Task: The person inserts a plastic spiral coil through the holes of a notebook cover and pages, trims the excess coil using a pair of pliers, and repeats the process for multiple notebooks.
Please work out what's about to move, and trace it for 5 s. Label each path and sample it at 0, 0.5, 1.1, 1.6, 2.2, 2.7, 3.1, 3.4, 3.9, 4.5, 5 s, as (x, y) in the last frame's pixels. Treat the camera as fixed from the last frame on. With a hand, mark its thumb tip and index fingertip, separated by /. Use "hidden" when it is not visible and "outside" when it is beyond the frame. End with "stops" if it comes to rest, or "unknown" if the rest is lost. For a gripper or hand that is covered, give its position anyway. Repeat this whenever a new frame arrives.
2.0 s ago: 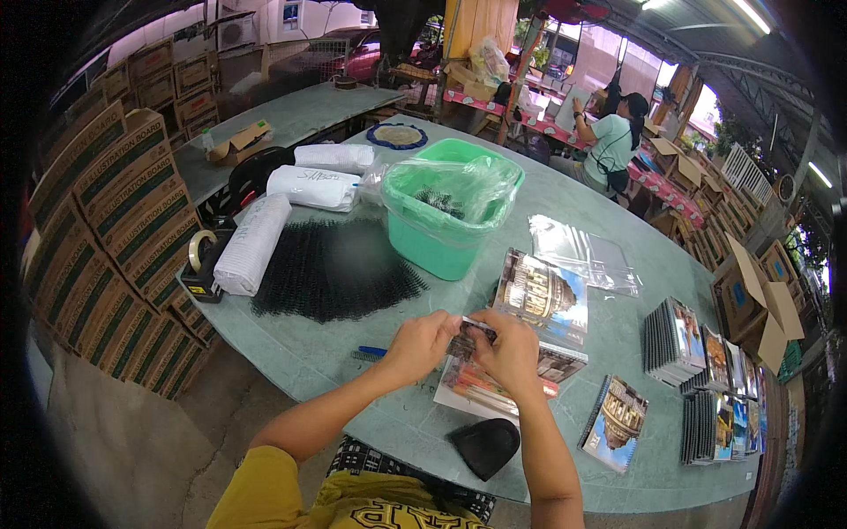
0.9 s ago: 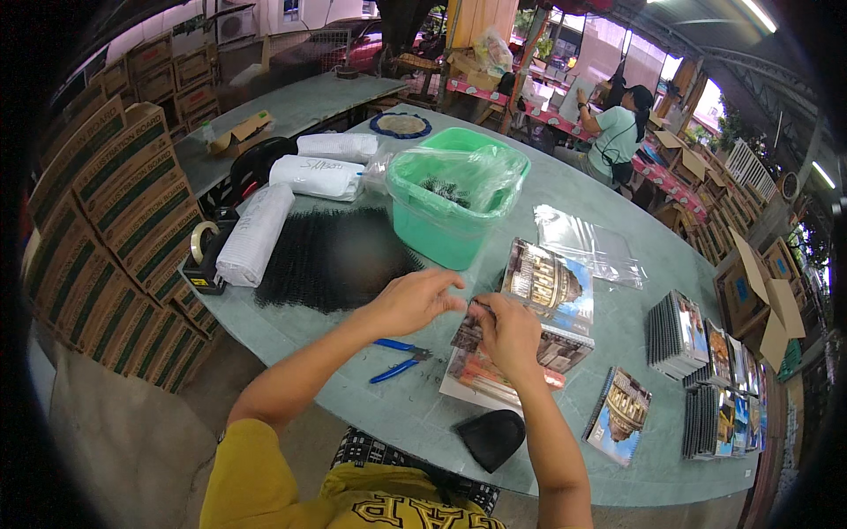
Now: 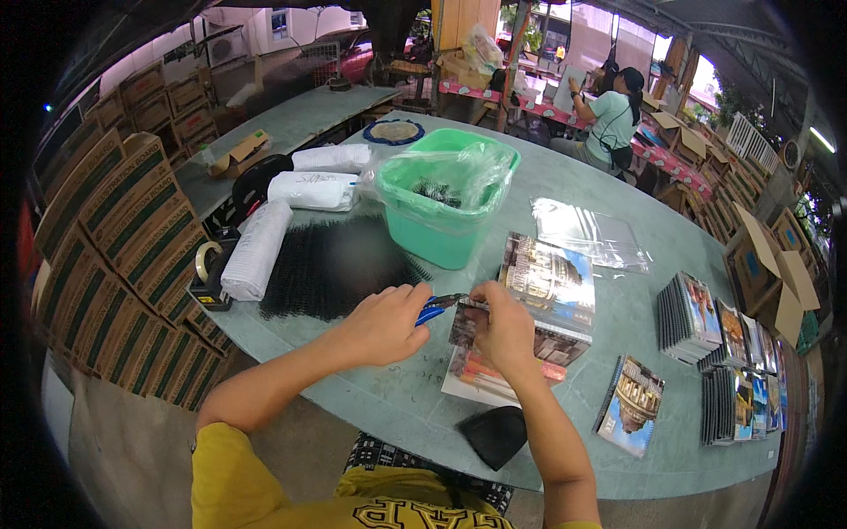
blue-handled pliers: (434, 308) (450, 309) (408, 353) stops
black rubber pad: (495, 435) (495, 435) (495, 435) (503, 375) (460, 313) (485, 338) (497, 336) (504, 348) (521, 350) (519, 373) (551, 346)
notebook with domed building cover: (545, 341) (548, 342) (543, 339) (521, 336) (500, 339) (509, 342) (523, 348) (535, 346) (535, 350) (488, 326) (506, 339)
black spiral coil: (447, 296) (427, 281) (426, 297) (446, 298) (447, 299) (448, 300) (447, 295) (446, 290) (448, 299) (487, 310) (457, 308)
left hand: (421, 327)/(418, 304) (430, 331)/(426, 305) (407, 362)/(403, 346) (489, 367)/(492, 341) (450, 325)/(461, 304) (464, 325)/(471, 302) (476, 326)/(484, 308) (492, 327)/(504, 308) (506, 342)/(519, 320) (513, 363)/(527, 346) (540, 350)/(553, 325)
right hand: (466, 308)/(476, 297) (471, 311)/(481, 302) (469, 313)/(473, 294) (530, 332)/(535, 322) (520, 339)/(522, 330) (524, 345)/(522, 332) (544, 353)/(545, 337) (553, 348)/(551, 346) (553, 348)/(553, 343) (553, 352)/(554, 345) (582, 356)/(556, 349)

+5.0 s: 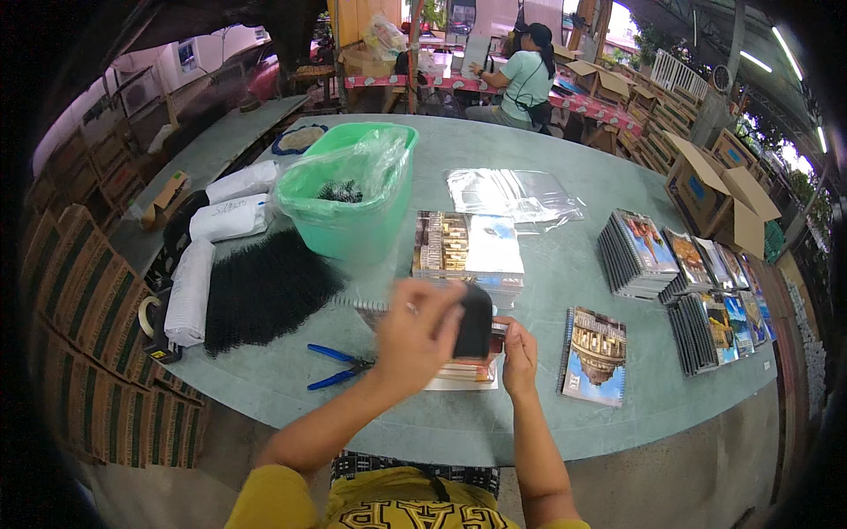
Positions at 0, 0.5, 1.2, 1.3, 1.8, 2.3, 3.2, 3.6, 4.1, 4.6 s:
blue-handled pliers: (341, 365) (341, 365) (341, 365) (341, 365) (341, 365) (342, 368) (345, 316) (343, 335) (343, 327) (342, 338)
black rubber pad: (471, 323) (453, 416) stops
notebook with domed building cover: (430, 324) (436, 327) (426, 322) (427, 323) (420, 317) (428, 315) (442, 320) (461, 320) (430, 305) (614, 281)
black spiral coil: (368, 305) (392, 317) (381, 303) (381, 303) (408, 305) (411, 292) (450, 307) (463, 309) (425, 277) hidden
left hand: (462, 329)/(467, 301) (475, 357)/(480, 332) (463, 332)/(459, 312) (466, 333)/(463, 312) (506, 340)/(506, 322) (347, 375)/(354, 347) (356, 331)/(357, 325) (361, 327)/(375, 335) (355, 343)/(355, 332) (346, 356)/(336, 338)
right hand: (515, 324)/(488, 322) (480, 331)/(486, 314) (486, 326)/(486, 309) (489, 326)/(488, 310) (499, 332)/(495, 329) (473, 309)/(478, 275) (377, 301)/(356, 291) (379, 298)/(385, 283) (381, 211)/(391, 174) (607, 311)/(619, 291)

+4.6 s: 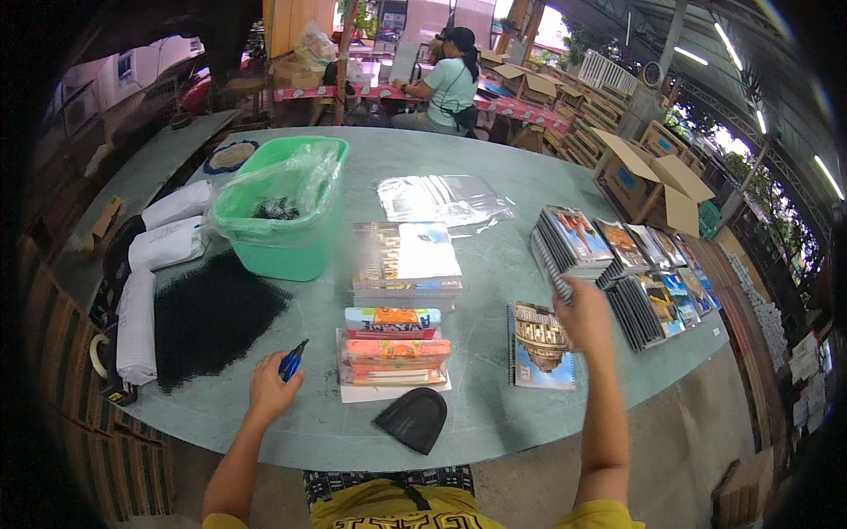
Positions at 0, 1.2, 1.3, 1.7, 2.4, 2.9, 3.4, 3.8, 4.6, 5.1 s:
blue-handled pliers: (292, 358) (296, 369) (296, 368) (250, 390) stops
notebook with domed building cover: (553, 274) (532, 355) stops
batch of unbound notebooks: (408, 254) (405, 253) (378, 236) (401, 280) (394, 319) (392, 309) stops
notebook with domed building cover: hidden hidden hidden hidden hidden hidden (402, 338) (413, 329) (422, 329) (422, 330)
black spiral coil: hidden hidden hidden hidden hidden hidden (130, 287) (171, 325) (315, 410) (324, 337)
left hand: (299, 375)/(285, 358) (312, 382)/(291, 360) (320, 375)/(299, 352) (362, 320)/(353, 290) (189, 352)/(182, 357) (159, 353)/(153, 361) (133, 329)/(129, 331) (269, 319)/(267, 304) (314, 322)/(325, 347) (322, 330)/(330, 340)
right hand: (549, 303)/(558, 283) (395, 282)/(380, 261) (394, 253)/(387, 223) (460, 323)/(460, 301) (463, 289)/(459, 287) (393, 313)/(400, 290) (371, 354)/(352, 335) (330, 325)/(345, 316) (341, 333)/(333, 319) (339, 332)/(335, 316)

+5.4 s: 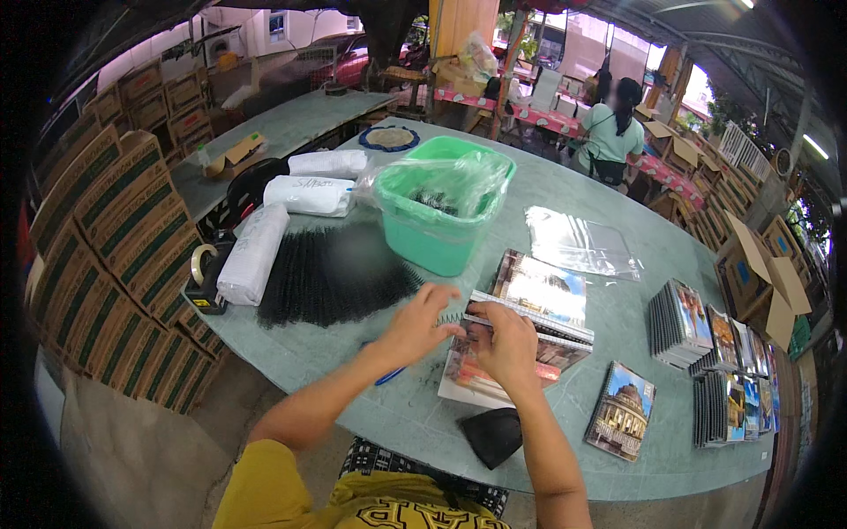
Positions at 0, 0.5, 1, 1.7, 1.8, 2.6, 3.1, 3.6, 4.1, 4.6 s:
blue-handled pliers: (389, 374) (389, 374) (389, 374) (389, 374) (389, 374) (447, 317) (452, 324) (409, 355) (416, 354) (425, 353)
black rubber pad: (492, 435) (492, 435) (495, 425) (468, 366) (453, 419) (443, 418) (443, 418) (443, 418) (461, 320) (470, 310)
notebook with domed building cover: (545, 353) (543, 352) (498, 341) (502, 341) (495, 339) (512, 341) (514, 343) (513, 342) (504, 340) (511, 342)
black spiral coil: (447, 317) (442, 309) (436, 311) (422, 316) (419, 310) (449, 306) (437, 304) (423, 308) (484, 322) (490, 322)
left hand: (459, 322)/(449, 308) (449, 313)/(437, 306) (487, 408)/(505, 380) (457, 362)/(454, 341) (456, 403)/(454, 380) (426, 339)/(427, 315) (425, 344)/(425, 318) (410, 366)/(399, 347) (455, 334)/(461, 314) (458, 321)/(468, 302)
right hand: (473, 328)/(476, 316) (472, 319)/(481, 308) (508, 332)/(517, 324) (510, 340)/(515, 333) (485, 335)/(491, 323) (468, 318)/(480, 311) (471, 324)/(479, 312) (470, 318)/(475, 307) (531, 345)/(538, 337) (544, 352)/(545, 343)

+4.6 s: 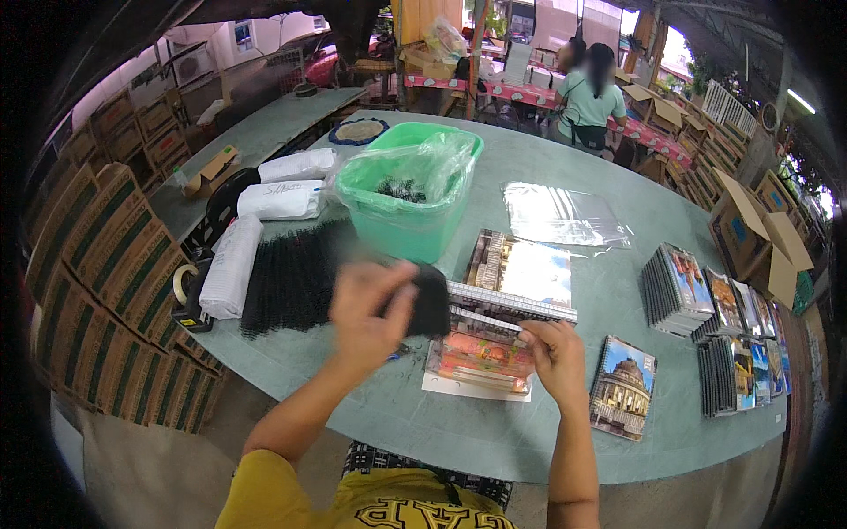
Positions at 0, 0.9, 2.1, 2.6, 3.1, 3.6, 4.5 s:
black rubber pad: (426, 303) (473, 374) (531, 349) (534, 362) (495, 432) (488, 430) (488, 430)
notebook with domed building cover: (486, 329) (493, 331) (476, 322) (474, 324) (493, 327) (481, 328) (468, 323)
black spiral coil: (458, 311) (448, 307) (464, 304) (479, 308) (483, 313) (457, 309) (466, 311)
left hand: (423, 314)/(429, 294) (472, 339)/(481, 321) (512, 342)/(522, 325) (522, 351)/(536, 332) (519, 400)/(527, 379) (526, 350)/(528, 332) (560, 357)/(561, 341)
right hand: (522, 337)/(523, 326) (523, 336)/(524, 326) (561, 329)/(540, 326) (565, 331)/(538, 327) (529, 342)/(528, 330) (541, 345)/(544, 331) (546, 353)/(543, 346)

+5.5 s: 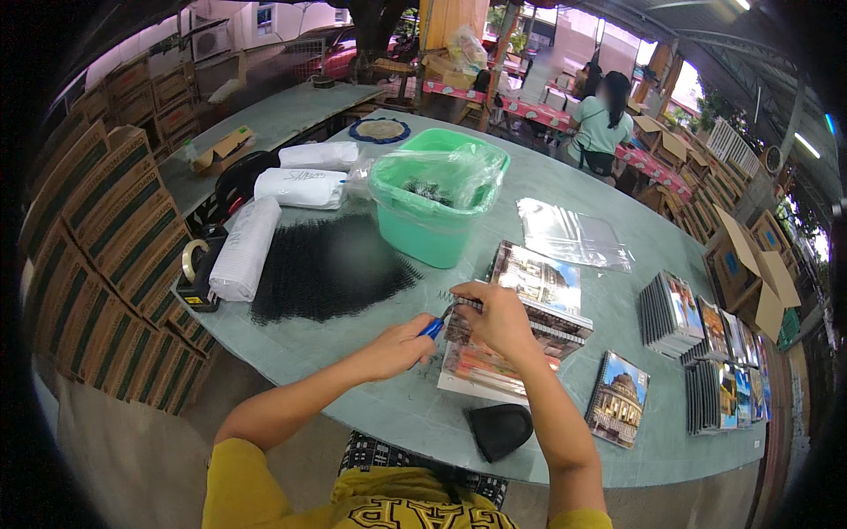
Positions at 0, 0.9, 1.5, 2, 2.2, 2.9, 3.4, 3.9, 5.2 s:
blue-handled pliers: (434, 325) (431, 325) (383, 349) (373, 347) stops
notebook with domed building cover: (523, 336) (526, 340) (483, 350) (616, 410) (617, 407) (621, 399) stops
black spiral coil: (470, 303) (545, 340) (466, 361) (594, 402) (593, 395) stops
notebook with domed building cover: hidden hidden hidden hidden hidden (491, 316) (546, 342) stops
black spiral coil: hidden hidden hidden hidden hidden (264, 229) (445, 309) (452, 311) (435, 301)
left hand: (432, 347)/(436, 336) (436, 340)/(434, 325) (380, 359)/(375, 332) (271, 294)/(259, 286) (277, 293)/(265, 292) (236, 232)/(235, 229) (449, 318)/(449, 303) (461, 314)/(453, 307) (502, 409)/(510, 374)
right hand: (464, 311)/(456, 292) (461, 312)/(470, 295) (514, 364)/(522, 339) (635, 418)/(643, 407) (636, 411)/(648, 402) (490, 314)/(488, 296) (467, 315)/(483, 309) (476, 321)/(476, 308) (481, 313)/(485, 303)

